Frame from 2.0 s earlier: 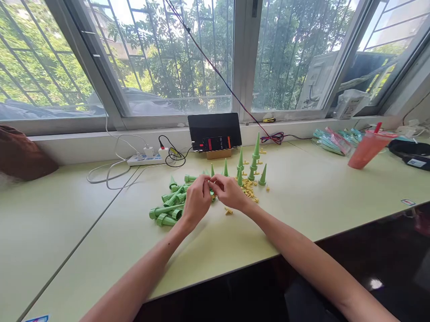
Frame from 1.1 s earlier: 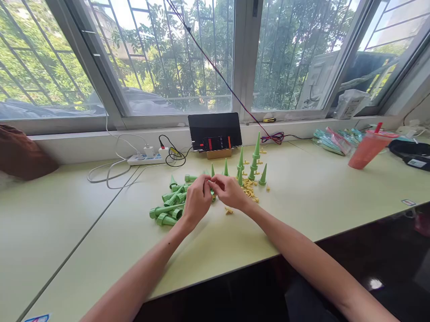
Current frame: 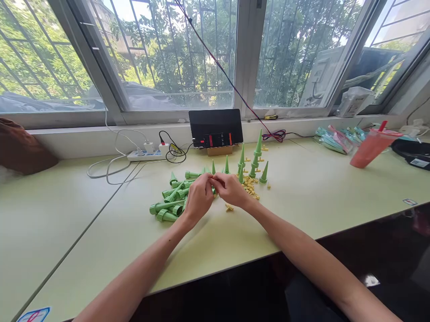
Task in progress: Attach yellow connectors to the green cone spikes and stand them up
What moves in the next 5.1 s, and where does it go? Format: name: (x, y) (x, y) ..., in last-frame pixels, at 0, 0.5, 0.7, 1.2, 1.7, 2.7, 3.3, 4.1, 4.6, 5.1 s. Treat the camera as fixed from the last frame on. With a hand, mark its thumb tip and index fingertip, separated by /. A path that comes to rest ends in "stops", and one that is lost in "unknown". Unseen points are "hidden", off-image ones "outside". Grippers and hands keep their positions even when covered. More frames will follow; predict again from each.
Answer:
left hand: (209, 181)/(216, 184) (209, 179)/(216, 179) (208, 178)/(214, 178) (204, 178)/(210, 174) (200, 178)/(208, 172) (205, 176)/(210, 172) (207, 177)/(212, 176) stops
right hand: (212, 181)/(216, 189) (212, 178)/(218, 189) (212, 179)/(218, 188) (212, 180)/(213, 186) (211, 183)/(211, 187) (214, 191)/(215, 196) stops

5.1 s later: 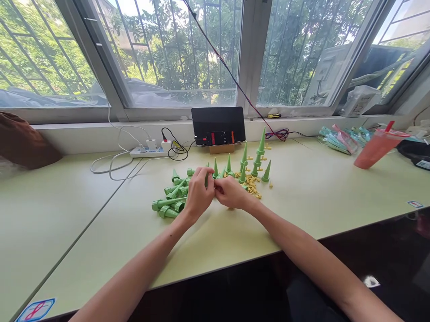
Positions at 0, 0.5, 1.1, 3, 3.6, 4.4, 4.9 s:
left hand: (211, 176)/(216, 174) (203, 174)/(207, 170) (205, 172)/(208, 169) unknown
right hand: (216, 192)/(217, 196) (212, 182)/(212, 187) (212, 182)/(212, 188) (209, 186)/(207, 185) (214, 176)/(213, 177) (213, 176)/(214, 178) (212, 175)/(216, 181)

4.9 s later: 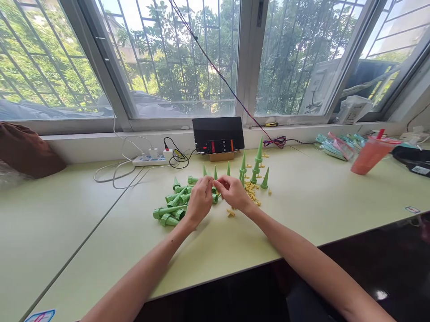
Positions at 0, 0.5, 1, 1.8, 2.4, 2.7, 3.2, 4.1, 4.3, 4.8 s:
left hand: (212, 181)/(215, 187) (212, 181)/(214, 188) (212, 180)/(215, 186) (212, 181)/(216, 185) (212, 182)/(216, 187) (214, 182)/(217, 188) (214, 182)/(216, 190) (217, 185)/(218, 194) stops
right hand: (213, 182)/(216, 189) (214, 183)/(217, 190) (214, 186)/(214, 187) (214, 185)/(214, 187) (215, 185)/(214, 188) (215, 186)/(214, 189) (216, 186)/(215, 192) (218, 190)/(219, 196) stops

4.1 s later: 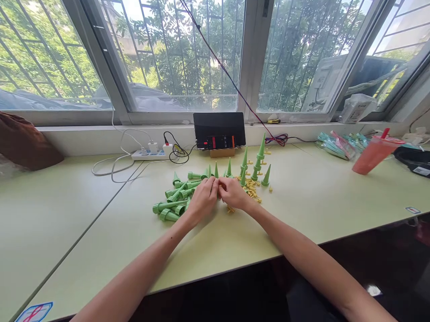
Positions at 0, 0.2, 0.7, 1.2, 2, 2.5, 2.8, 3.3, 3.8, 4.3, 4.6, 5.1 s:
left hand: (217, 181)/(218, 190) (217, 185)/(218, 192) (217, 182)/(218, 190) (218, 179)/(222, 181) (213, 176)/(215, 185) stops

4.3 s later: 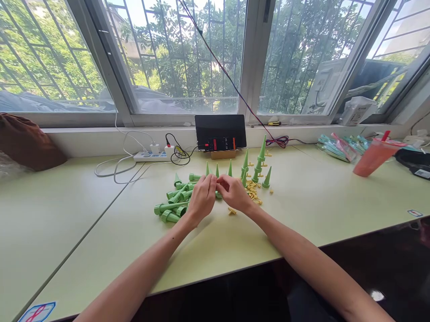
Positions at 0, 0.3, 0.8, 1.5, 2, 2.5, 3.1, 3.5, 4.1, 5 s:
right hand: (215, 185)/(217, 188) (215, 183)/(222, 193) (216, 187)/(216, 190) (217, 187)/(221, 194) (216, 188)/(219, 195) (215, 186)/(220, 198) (216, 186)/(220, 195) (216, 187)/(220, 197) (218, 190)/(221, 199) (218, 192)/(221, 201)

